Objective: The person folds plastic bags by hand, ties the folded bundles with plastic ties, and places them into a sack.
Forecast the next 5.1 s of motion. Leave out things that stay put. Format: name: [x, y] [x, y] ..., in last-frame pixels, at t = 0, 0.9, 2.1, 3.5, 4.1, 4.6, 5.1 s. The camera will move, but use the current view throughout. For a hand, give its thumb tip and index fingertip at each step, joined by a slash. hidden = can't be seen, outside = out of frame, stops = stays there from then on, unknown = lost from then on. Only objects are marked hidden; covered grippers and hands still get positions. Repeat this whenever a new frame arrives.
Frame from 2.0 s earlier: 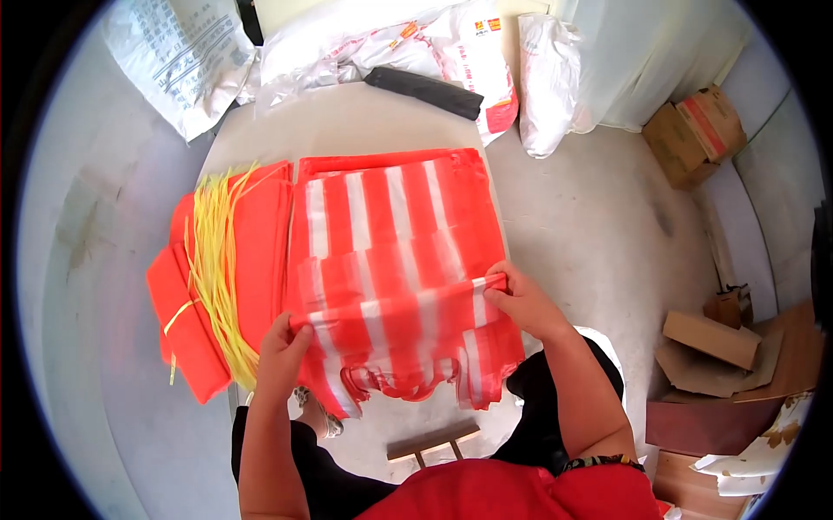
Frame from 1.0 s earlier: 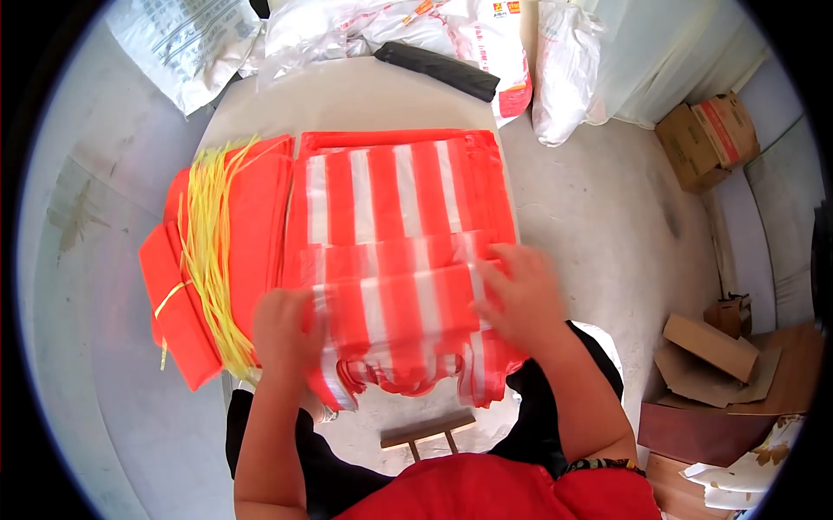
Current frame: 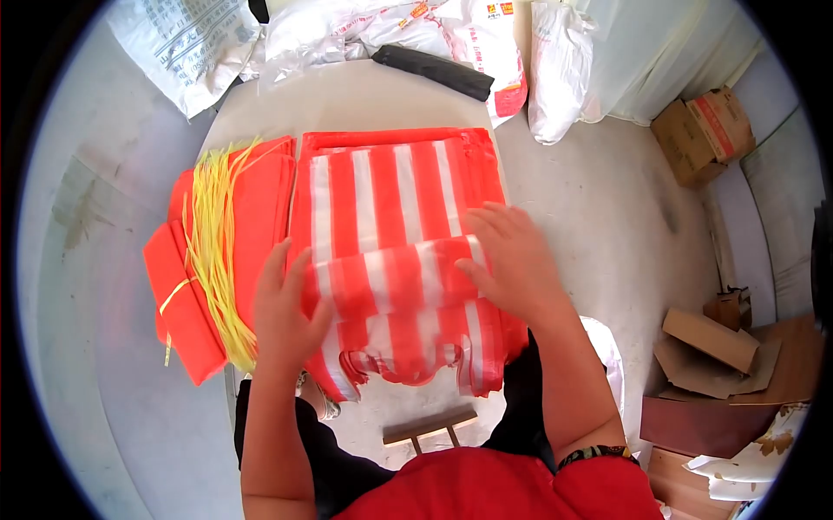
red and white striped plastic bag bundle: [394, 277] [398, 261] [388, 270] [360, 281] [368, 283] [430, 235] [357, 287]
yellow plastic tie: hidden hidden hidden hidden hidden [313, 277] [290, 274]
left hand: [317, 295]/[306, 250] [338, 286]/[345, 260] [364, 343]/[365, 297] [303, 339]/[306, 332] [255, 325]/[253, 320] [425, 337]/[437, 314] [343, 307]/[331, 277]
right hand: [466, 265]/[464, 223] [468, 264]/[448, 243] [385, 319]/[386, 305] [373, 310]/[383, 232] [375, 304]/[394, 230] [436, 246]/[458, 181] [394, 296]/[399, 249]

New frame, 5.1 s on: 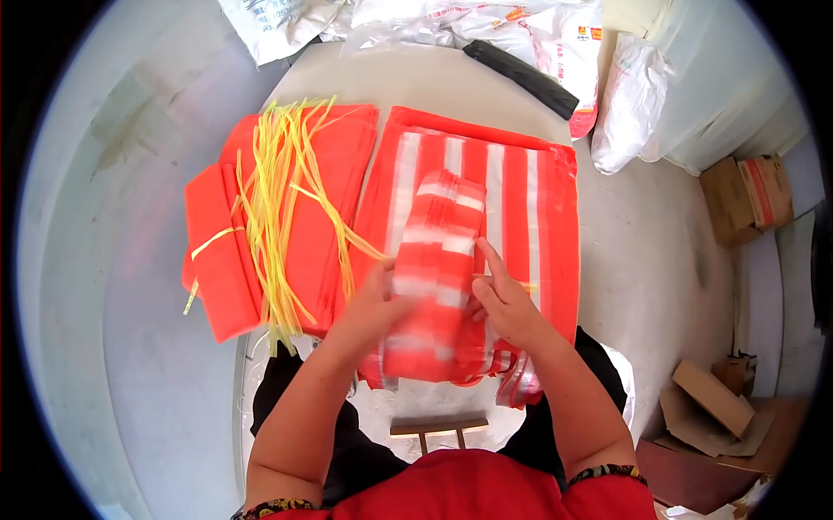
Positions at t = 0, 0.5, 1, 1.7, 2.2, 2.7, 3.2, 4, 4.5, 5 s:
red and white striped plastic bag bundle: [435, 276] [432, 274] [439, 278] [460, 286] [462, 284] [462, 278] [462, 285] [460, 288] [462, 285] [482, 303]
yellow plastic tie: [366, 247] [364, 247] [484, 294] [510, 286] [430, 230] [422, 262] [456, 272] [455, 279] [460, 276] [455, 301]
left hand: [421, 295]/[407, 260] [417, 294]/[402, 262] [426, 300]/[409, 268] [442, 314]/[421, 268] [432, 310]/[420, 280] [429, 306]/[436, 292] [437, 281]/[437, 276] [441, 280]/[444, 274] [421, 274]/[416, 274] [441, 296]/[434, 293]
right hand: [471, 293]/[480, 247] [485, 281]/[486, 277] [534, 303]/[530, 309] [540, 259]/[514, 268] [460, 294]/[438, 256] [440, 296]/[428, 279] [451, 290]/[450, 275] [463, 287]/[462, 280] [488, 278]/[488, 264] [467, 301]/[477, 307]

